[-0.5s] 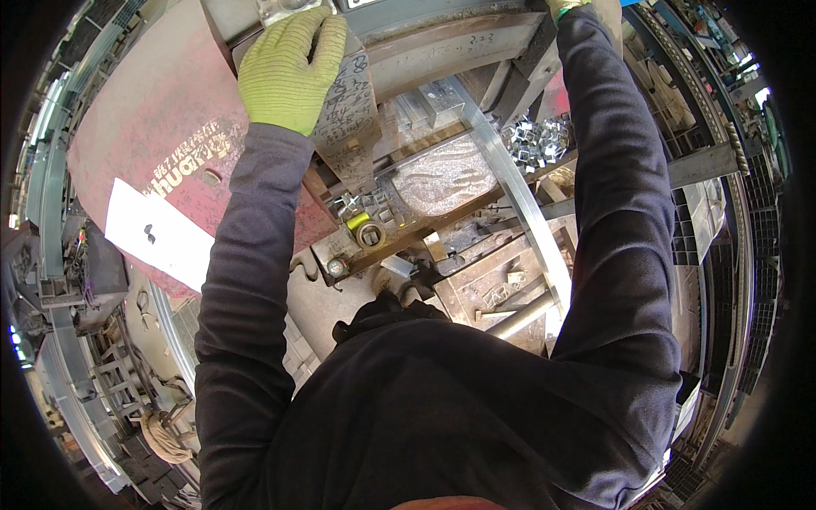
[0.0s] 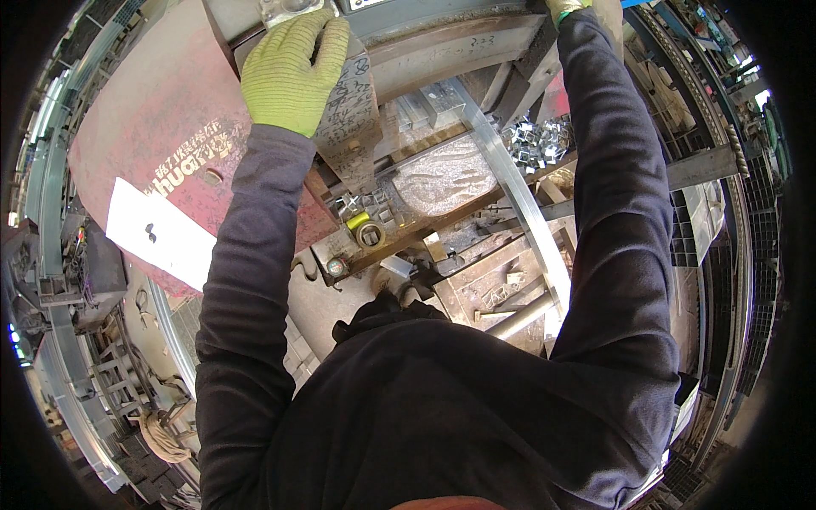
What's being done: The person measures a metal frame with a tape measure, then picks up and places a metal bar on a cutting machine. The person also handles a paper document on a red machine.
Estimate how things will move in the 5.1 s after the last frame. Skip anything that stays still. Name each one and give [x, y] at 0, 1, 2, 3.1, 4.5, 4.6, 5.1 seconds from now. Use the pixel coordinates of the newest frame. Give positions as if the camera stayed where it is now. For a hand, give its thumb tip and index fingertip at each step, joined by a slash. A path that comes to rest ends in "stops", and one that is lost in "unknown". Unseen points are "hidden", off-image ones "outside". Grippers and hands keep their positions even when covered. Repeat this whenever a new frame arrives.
long galvanized rectangular tubes: [535, 229] [535, 229] [535, 229] [523, 348] [449, 386] [430, 392] [298, 412]
left hand: [345, 29]/[327, 16] [346, 36]/[328, 25] [340, 37]/[325, 26] [309, 250]/[299, 228] [354, 410]/[342, 391] [367, 407]/[354, 383] [299, 421]/[290, 398]
right hand: outside outside [535, 137]/[555, 119] [515, 358]/[530, 358] [455, 408]/[469, 396] [441, 407]/[450, 387] [335, 426]/[312, 392]

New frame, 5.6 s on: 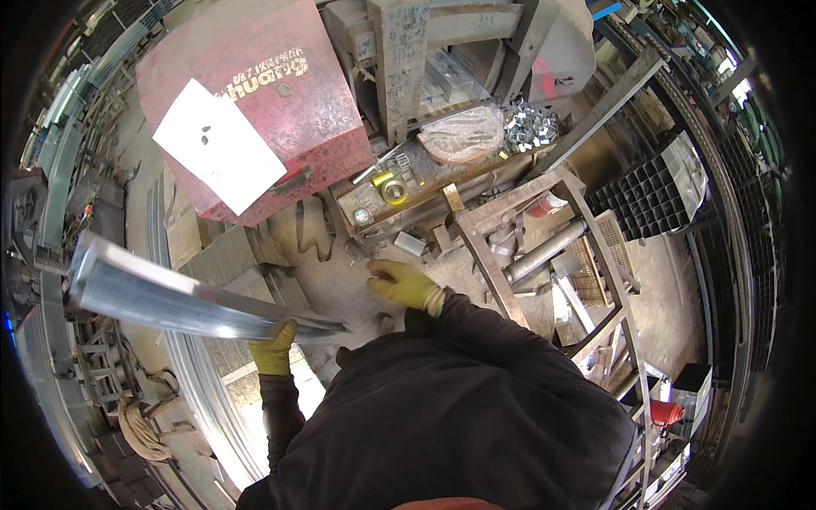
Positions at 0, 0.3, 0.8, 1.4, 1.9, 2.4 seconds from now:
long galvanized rectangular tubes: [249, 319] [263, 301] [293, 287] [298, 348] [295, 312] [296, 294]
short galvanized rectangular tube: [453, 76] [453, 76] [453, 76] [451, 88] [495, 119] [529, 252]
left hand: [293, 318]/[279, 312] [312, 323]/[292, 314] [342, 305]/[326, 297] [359, 349]/[352, 352] [339, 323]/[338, 325] [331, 315]/[329, 309]
right hand: [371, 288]/[371, 269] [403, 280]/[403, 272] [445, 157]/[439, 154] [446, 91]/[447, 93] [503, 107]/[506, 106] [550, 270]/[549, 265]

